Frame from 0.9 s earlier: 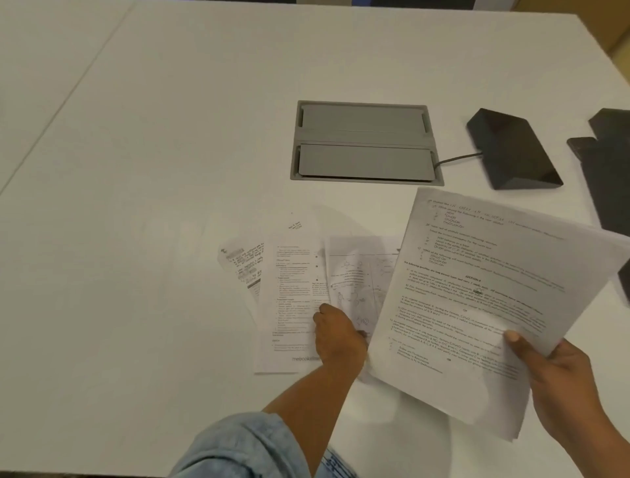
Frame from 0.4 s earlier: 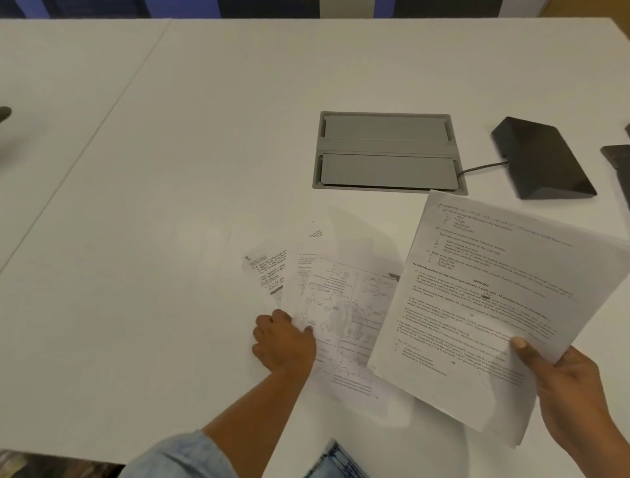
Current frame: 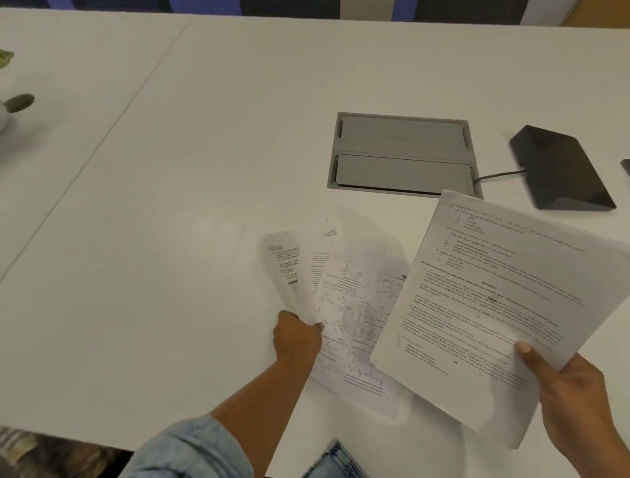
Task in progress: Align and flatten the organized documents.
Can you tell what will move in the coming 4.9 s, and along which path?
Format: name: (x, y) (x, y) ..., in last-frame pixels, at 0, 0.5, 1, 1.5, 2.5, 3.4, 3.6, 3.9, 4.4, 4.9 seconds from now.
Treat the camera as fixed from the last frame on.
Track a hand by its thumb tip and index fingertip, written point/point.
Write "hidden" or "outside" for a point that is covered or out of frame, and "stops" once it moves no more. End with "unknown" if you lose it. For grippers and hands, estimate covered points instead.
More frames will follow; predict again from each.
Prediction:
stack of printed sheets with diagrams: (346, 315) (318, 283) (342, 278) (397, 297) (405, 285) (408, 285) (411, 285) (402, 271) (399, 250) (404, 245)
stack of printed text pages: (487, 310) (497, 306) (489, 309) (504, 256) hidden hidden hidden hidden hidden hidden
left hand: (322, 324)/(300, 322) (276, 295)/(279, 308) (275, 282)/(290, 299) (341, 294)/(325, 285) (380, 265)/(370, 242) (353, 240)/(384, 245) (383, 258)/(377, 246) (363, 268)/(367, 255) (361, 248)/(362, 231) (365, 259)/(364, 244)
right hand: (520, 344)/(522, 329) (530, 340)/(529, 329) (506, 331)/(505, 317) (453, 316)/(446, 304) (438, 278)/(446, 255) (437, 287)/(443, 264) (441, 290)/(452, 262) (428, 282)/(439, 260) (413, 268)/(426, 241) (410, 270)/(421, 244)

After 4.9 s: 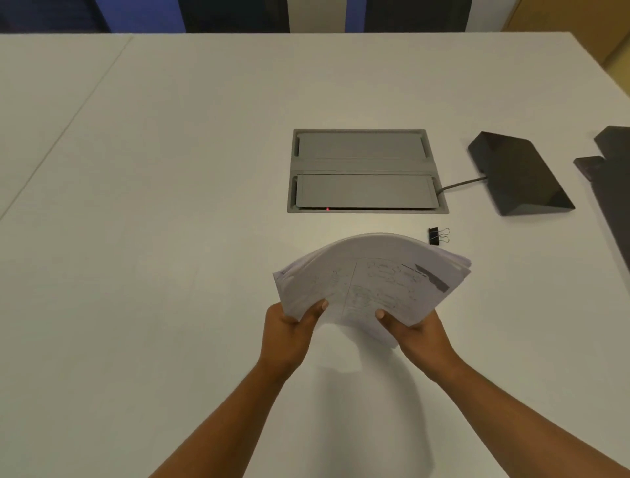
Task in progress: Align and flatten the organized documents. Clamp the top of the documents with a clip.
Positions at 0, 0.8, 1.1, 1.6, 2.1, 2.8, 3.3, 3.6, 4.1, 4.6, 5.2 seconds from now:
stack of printed sheets with diagrams: (366, 282) (343, 310) (339, 311) (335, 315) (334, 315) (332, 315) (330, 315) (320, 321) (323, 316) (348, 292) (344, 286)
black binder clip: (435, 236) (435, 236) (435, 236) (416, 234) (343, 245) (308, 241) (304, 252) (304, 252) (301, 247) (314, 224) (318, 219)
left hand: (326, 301)/(322, 285) (301, 245)/(306, 239) (298, 249)/(300, 245) (292, 258)/(290, 256) (293, 259)/(290, 258) (293, 259)/(291, 258) (293, 260)/(291, 256) (294, 259)/(290, 255) (290, 258)/(287, 251) (302, 265)/(300, 262) (299, 259)/(289, 246)
right hand: (376, 308)/(384, 280) (393, 313)/(390, 312) (445, 241)/(453, 246) (419, 230)/(424, 229) (348, 243)/(342, 232) (313, 241)/(310, 231) (307, 249)/(304, 241) (305, 253)/(302, 238) (369, 263)/(372, 270) (382, 267)/(376, 264) (378, 266)/(396, 246)

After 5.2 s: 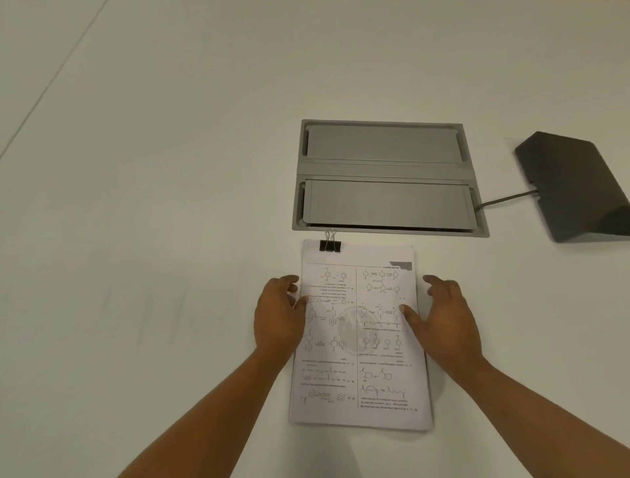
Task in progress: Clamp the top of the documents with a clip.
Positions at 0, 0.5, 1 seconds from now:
left hand: (305, 293)/(294, 275) (342, 340)/(316, 301) (326, 334)/(309, 292)
right hand: (402, 307)/(425, 280) (374, 330)/(390, 292) (386, 342)/(416, 292)

